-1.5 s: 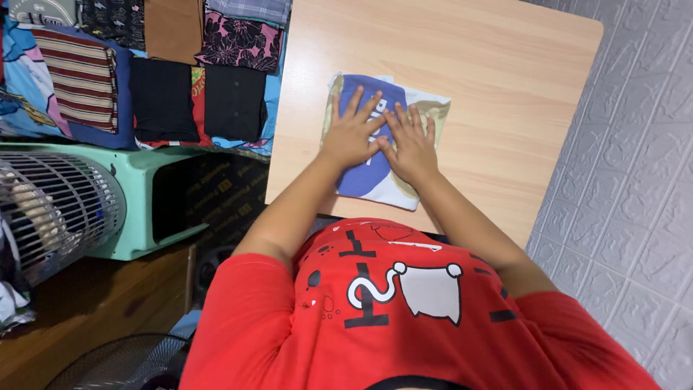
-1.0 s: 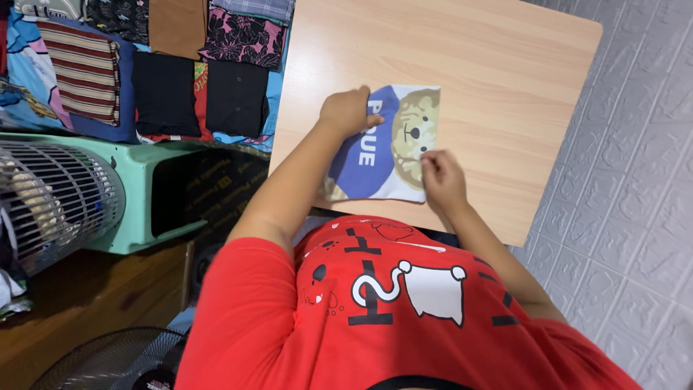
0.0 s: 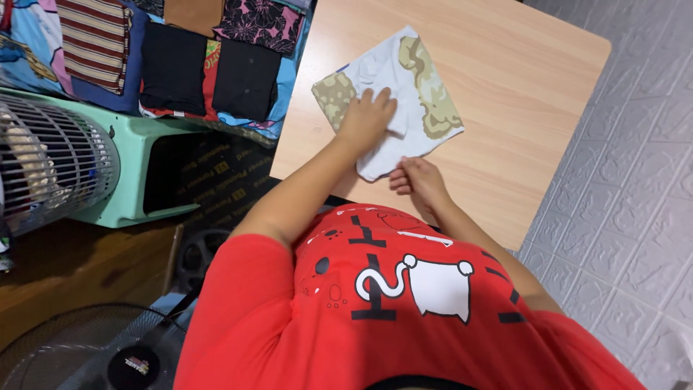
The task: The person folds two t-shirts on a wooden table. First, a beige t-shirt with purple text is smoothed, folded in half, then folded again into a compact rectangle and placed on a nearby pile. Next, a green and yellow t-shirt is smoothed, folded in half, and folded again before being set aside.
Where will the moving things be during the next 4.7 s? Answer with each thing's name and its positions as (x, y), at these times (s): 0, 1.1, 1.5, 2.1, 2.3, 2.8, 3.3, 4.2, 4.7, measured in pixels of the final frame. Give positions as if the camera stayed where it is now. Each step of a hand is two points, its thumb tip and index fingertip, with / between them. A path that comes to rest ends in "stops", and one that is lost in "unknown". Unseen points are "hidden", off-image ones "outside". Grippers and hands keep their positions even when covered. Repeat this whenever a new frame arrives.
white t-shirt with teddy bear print: (390, 103) (389, 109) (331, 127) (32, 77) (45, 58) outside outside outside outside
left hand: (392, 129)/(393, 97) (350, 89)/(332, 62) (314, 130)/(322, 124) (145, 114)/(162, 108) (162, 91)/(184, 89) outside outside outside outside
right hand: (406, 161)/(399, 170) (399, 176)/(393, 182) (361, 141)/(356, 136) (207, 76)/(159, 59) (153, 66)/(166, 69) outside outside outside (115, 21)/outside

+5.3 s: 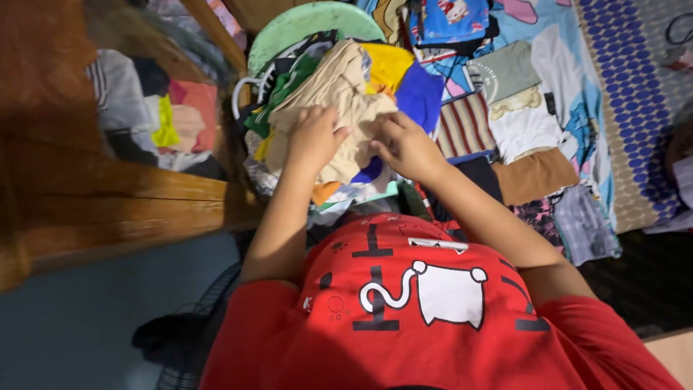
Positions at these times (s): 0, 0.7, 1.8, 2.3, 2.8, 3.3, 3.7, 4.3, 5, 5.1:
beige t-shirt with purple text: (336, 114) (414, 104) (631, 385) (639, 384) (634, 385) (599, 356) (598, 355) (548, 324) (650, 361) (639, 359)
left hand: (347, 131)/(333, 124) (439, 155)/(446, 116) outside (647, 337)/(647, 333) (633, 388)/(659, 359) (642, 356)/(648, 343) (639, 333)/(663, 365) (573, 307)/(570, 305) (567, 238)/(571, 236) (591, 250)/(582, 244)
right hand: (373, 147)/(371, 127) (424, 133)/(442, 102) outside outside outside outside/(644, 366) (668, 379)/(662, 375) outside outside outside

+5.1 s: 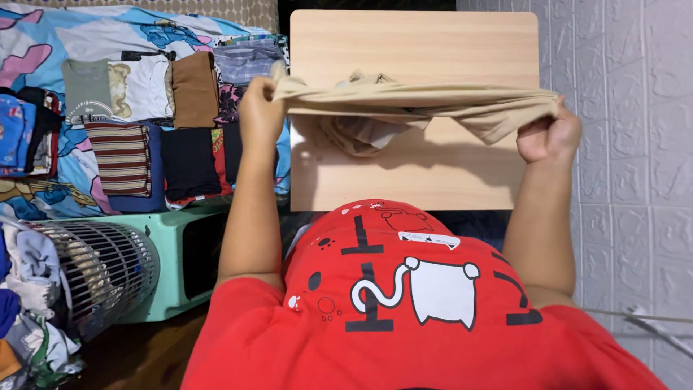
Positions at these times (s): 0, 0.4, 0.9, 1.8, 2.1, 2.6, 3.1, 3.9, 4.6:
beige t-shirt with purple text: (401, 106) (368, 132) (383, 132) (387, 138) (379, 132) (413, 115) (380, 130) (380, 133) (421, 138)
left hand: (284, 90)/(278, 93) (409, 137)/(401, 135) (385, 114)/(388, 106) (382, 124)/(406, 128) (401, 111)/(413, 111) (357, 117)/(367, 112) (341, 88)/(359, 85) (288, 89)/(300, 87) (365, 107)/(372, 111)
right hand: (559, 96)/(543, 89) (433, 134)/(442, 108) (412, 158)/(404, 137) (426, 144)/(419, 127) (411, 142)/(406, 125) (545, 78)/(536, 78) (418, 133)/(429, 132) (453, 118)/(444, 112) (489, 111)/(484, 111)

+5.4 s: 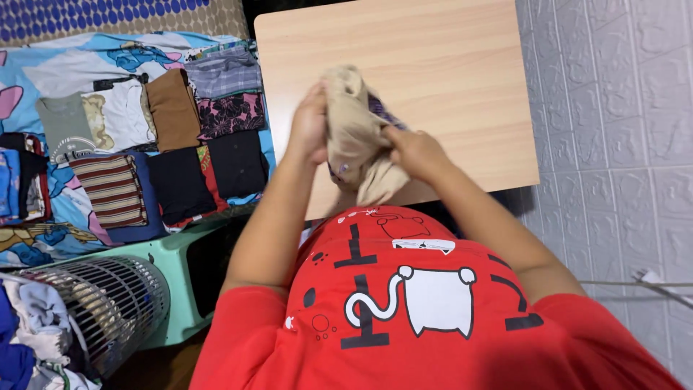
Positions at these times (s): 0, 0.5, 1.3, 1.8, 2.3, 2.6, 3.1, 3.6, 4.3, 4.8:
beige t-shirt with purple text: (360, 135) (367, 142) (376, 138) (386, 127) (386, 127) (399, 130) (390, 110) (364, 128) (419, 121) (389, 77)
left hand: (330, 93)/(340, 79) (349, 144)/(346, 127) (360, 143)/(357, 131) (284, 137)/(282, 132) (373, 131)/(376, 112) (358, 123)/(364, 107) (234, 107)/(241, 102) (218, 117)/(239, 111) (247, 150)/(242, 136) (259, 17)/(279, 10)
right hand: (394, 151)/(390, 134) (415, 113)/(413, 117) (394, 143)/(396, 130) (479, 99)/(482, 98) (411, 124)/(412, 121) (430, 110)/(440, 103) (530, 80)/(529, 72) (460, 122)/(468, 104) (607, 74)/(610, 68) (582, 34)/(566, 14)

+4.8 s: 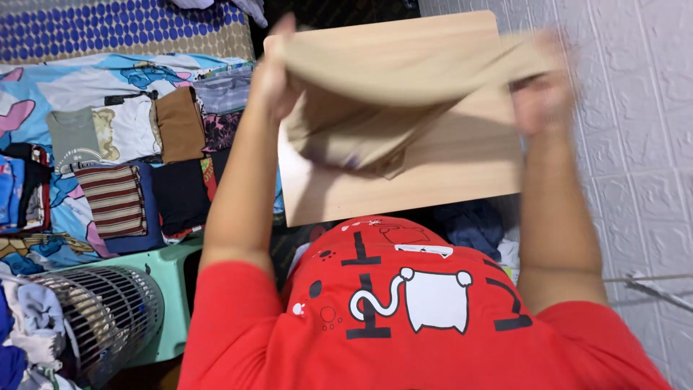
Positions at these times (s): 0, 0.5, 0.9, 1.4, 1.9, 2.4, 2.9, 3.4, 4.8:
beige t-shirt with purple text: (390, 92) (399, 89) (383, 101) (379, 107) (373, 129) (373, 130) (401, 25) (387, 107) (356, 110)
left hand: (274, 36)/(292, 31) (258, 56)/(251, 36) (329, 197)/(324, 178) (285, 193)/(282, 197) (252, 220)/(254, 220) (206, 195)/(219, 179) outside (281, 186)/(280, 192) (234, 100)/(223, 91)
right hand: (562, 57)/(547, 40) (427, 185)/(417, 177) (419, 157)/(407, 142) (529, 123)/(528, 119) (465, 169)/(487, 173) (526, 131)/(504, 125) (640, 4)/outside (504, 170)/(520, 150) (489, 75)/(498, 79)

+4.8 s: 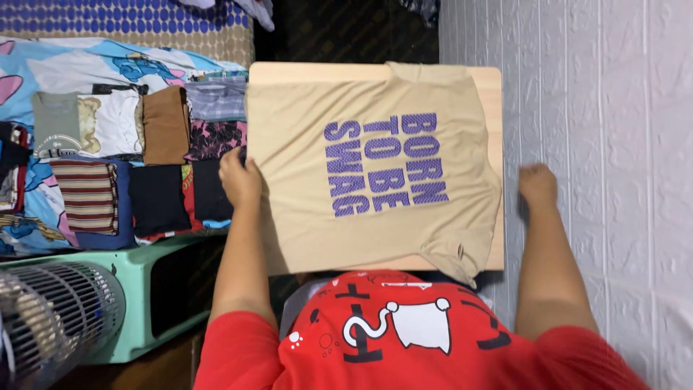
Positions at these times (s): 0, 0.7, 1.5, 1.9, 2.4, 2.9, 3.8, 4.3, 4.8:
beige t-shirt with purple text: (374, 168) (355, 183) (388, 177) (388, 177) (403, 186) (406, 178) (400, 178) (400, 201) (391, 200)
left hand: (250, 158)/(239, 147) (269, 102)/(256, 90) (289, 254)/(292, 235) (285, 296)/(290, 277) (299, 301)/(294, 292) (287, 286)/(296, 271) (273, 221)/(269, 223) (353, 240)/(349, 232) (398, 241)/(395, 232)
right hand: (520, 163)/(528, 166) (454, 110)/(473, 98) (496, 250)/(501, 231) (489, 301)/(495, 281) (532, 281)/(523, 265) (540, 257)/(535, 253) (550, 219)/(549, 220) (506, 253)/(515, 240) (546, 214)/(550, 210)

